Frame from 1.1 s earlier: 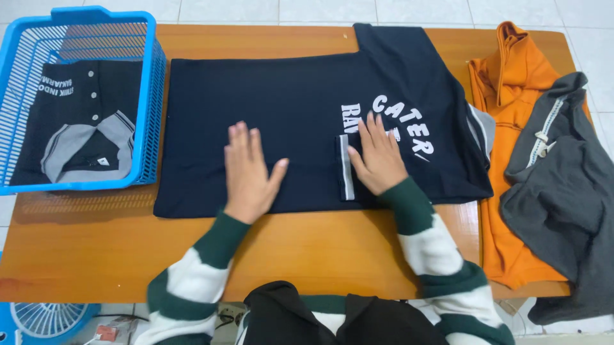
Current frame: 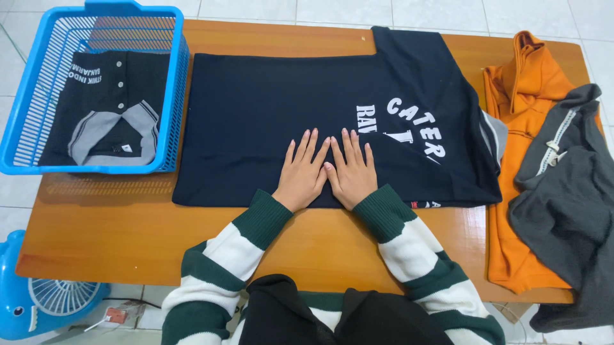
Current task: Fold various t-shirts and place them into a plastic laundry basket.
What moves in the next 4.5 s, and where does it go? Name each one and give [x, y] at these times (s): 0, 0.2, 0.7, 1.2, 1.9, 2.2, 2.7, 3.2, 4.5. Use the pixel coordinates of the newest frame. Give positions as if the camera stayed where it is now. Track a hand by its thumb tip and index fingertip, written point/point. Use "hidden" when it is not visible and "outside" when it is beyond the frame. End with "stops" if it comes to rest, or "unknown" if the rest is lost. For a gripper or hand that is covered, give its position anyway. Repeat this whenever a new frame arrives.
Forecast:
left hand: [326, 167]/[327, 139] [326, 167]/[327, 139] [316, 163]/[313, 135] [242, 142]/[220, 122] [287, 149]/[278, 123] [257, 137]/[230, 114] [334, 175]/[329, 142] [332, 177]/[329, 148] [320, 173]/[322, 140]

